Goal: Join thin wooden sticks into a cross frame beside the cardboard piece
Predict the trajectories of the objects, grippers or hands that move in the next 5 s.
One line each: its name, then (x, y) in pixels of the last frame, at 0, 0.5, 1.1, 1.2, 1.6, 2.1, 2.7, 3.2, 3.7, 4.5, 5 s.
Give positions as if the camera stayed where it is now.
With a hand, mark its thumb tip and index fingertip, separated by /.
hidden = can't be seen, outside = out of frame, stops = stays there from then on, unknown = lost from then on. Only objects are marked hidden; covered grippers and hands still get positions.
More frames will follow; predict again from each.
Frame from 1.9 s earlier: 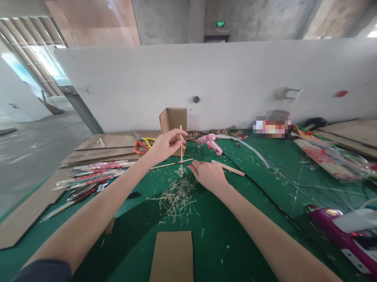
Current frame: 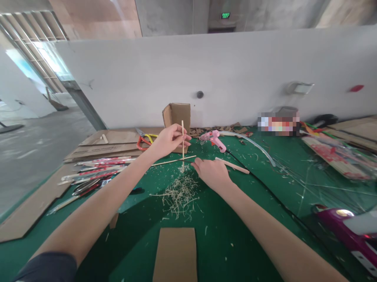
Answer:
small dark craft knife: (191, 164) (191, 165) (190, 167) (191, 167) (191, 165) (190, 163) (188, 168) (190, 161) (190, 162) (190, 167) (194, 156)
right hand: (194, 164)/(200, 164) (194, 167)/(200, 168) (193, 167)/(199, 168) (193, 167)/(199, 168) (193, 166)/(199, 168) (193, 164)/(199, 166) (192, 166)/(200, 168) (194, 163)/(200, 165) (193, 164)/(200, 165) (192, 167)/(200, 168) (198, 157)/(205, 162)

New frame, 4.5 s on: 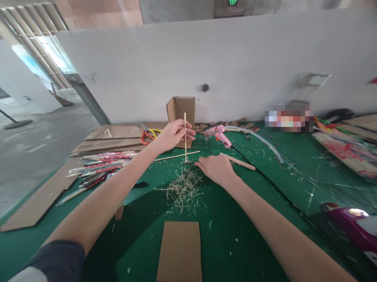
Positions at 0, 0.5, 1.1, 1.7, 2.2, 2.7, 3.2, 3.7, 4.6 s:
small dark craft knife: (194, 163) (198, 151) (195, 162) (198, 152) (195, 161) (193, 160) (196, 153) (197, 155) (197, 158)
right hand: (196, 162)/(204, 164) (203, 152)/(209, 157) (198, 159)/(206, 162) (200, 155)/(207, 158) (199, 158)/(206, 162) stops

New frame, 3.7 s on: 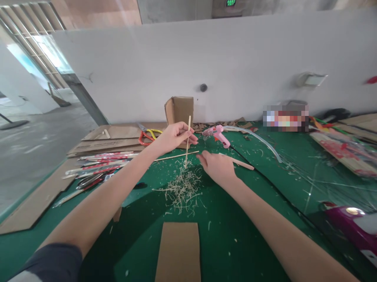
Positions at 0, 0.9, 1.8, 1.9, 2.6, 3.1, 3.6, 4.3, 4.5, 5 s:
small dark craft knife: (196, 155) (196, 158) (193, 163) (194, 155) (194, 165) (198, 156) (198, 159) (203, 153) (200, 157) (193, 154)
left hand: (192, 133)/(192, 134) (193, 133)/(190, 134) (191, 132)/(190, 133) (190, 132)/(190, 133) (190, 131)/(190, 133) (189, 131)/(193, 134) (191, 133)/(196, 135) (187, 132)/(188, 116) (186, 133)/(187, 113) (188, 128)/(190, 117)
right hand: (199, 158)/(206, 160) (199, 159)/(205, 161) (198, 161)/(205, 163) (198, 159)/(205, 161) (198, 164)/(206, 166) (202, 157)/(208, 163) (202, 159)/(200, 158) (209, 158)/(204, 153) (207, 162)/(200, 156) (200, 156)/(192, 152)

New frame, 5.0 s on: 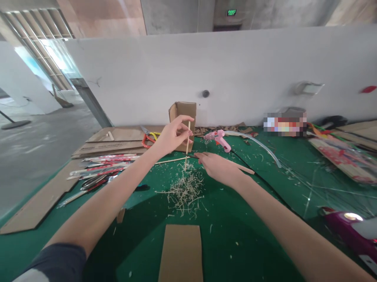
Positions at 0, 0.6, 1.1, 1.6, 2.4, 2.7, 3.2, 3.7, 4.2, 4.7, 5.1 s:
small dark craft knife: (196, 157) (192, 158) (193, 162) (193, 164) (189, 166) (189, 167) (192, 160) (190, 168) (191, 158) stops
right hand: (203, 160)/(195, 156) (196, 159)/(200, 161) (195, 163)/(201, 165) (195, 166)/(201, 167) (192, 165)/(197, 166) (192, 164)/(198, 166) (194, 160)/(199, 161) (192, 166)/(197, 168) (193, 163)/(198, 164) (195, 157)/(200, 159) (192, 162)/(197, 164)

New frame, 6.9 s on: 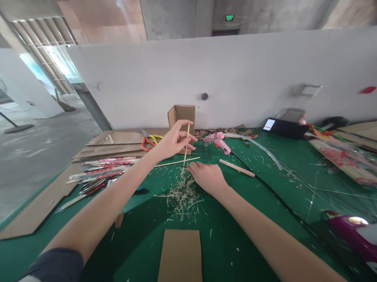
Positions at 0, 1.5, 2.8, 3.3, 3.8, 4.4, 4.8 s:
thin wooden stick: (186, 147) (188, 140) (186, 155) (183, 159) stops
thin wooden stick: (177, 162) (177, 162) (177, 162) (181, 163) (179, 155) (187, 149) (183, 151)
small dark craft knife: (188, 168) (216, 157) (210, 158) (211, 158) (214, 155) (216, 155) (203, 168)
left hand: (191, 139)/(193, 126) (190, 148)/(189, 152) (183, 157)/(184, 157) (188, 165)/(184, 163) (185, 152)/(185, 153) (192, 144)/(196, 123) (187, 129)/(187, 126)
right hand: (190, 167)/(194, 169) (212, 154)/(212, 161) (206, 156)/(206, 162) (206, 156)/(206, 161) (211, 153)/(208, 157) (212, 152)/(210, 157) (199, 163)/(202, 166)

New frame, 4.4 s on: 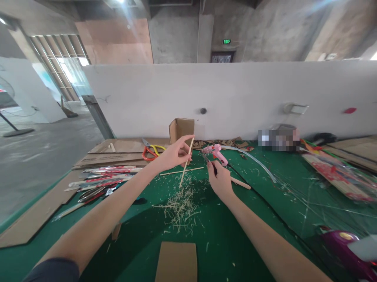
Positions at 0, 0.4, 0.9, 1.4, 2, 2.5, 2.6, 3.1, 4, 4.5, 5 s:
small dark craft knife: (213, 167) (200, 179) (198, 179) (190, 167) (190, 171) (190, 171) (192, 168) (192, 163) (194, 167) (191, 166) (192, 172)
left hand: (191, 155)/(195, 137) (187, 142)/(187, 139) (189, 144)/(190, 139) (190, 144)/(189, 142) (190, 144)/(190, 142) (187, 142)/(187, 140) (187, 142)/(187, 139) (190, 143)/(189, 141) stops
right hand: (210, 164)/(208, 168) (197, 174)/(200, 177) (195, 178)/(199, 180) (192, 172)/(196, 173) (193, 171)/(195, 171) (195, 173)/(191, 172) (196, 171)/(194, 169) (199, 165)/(195, 163) (197, 170)/(195, 167) (195, 169)/(194, 167) (194, 178)/(197, 180)

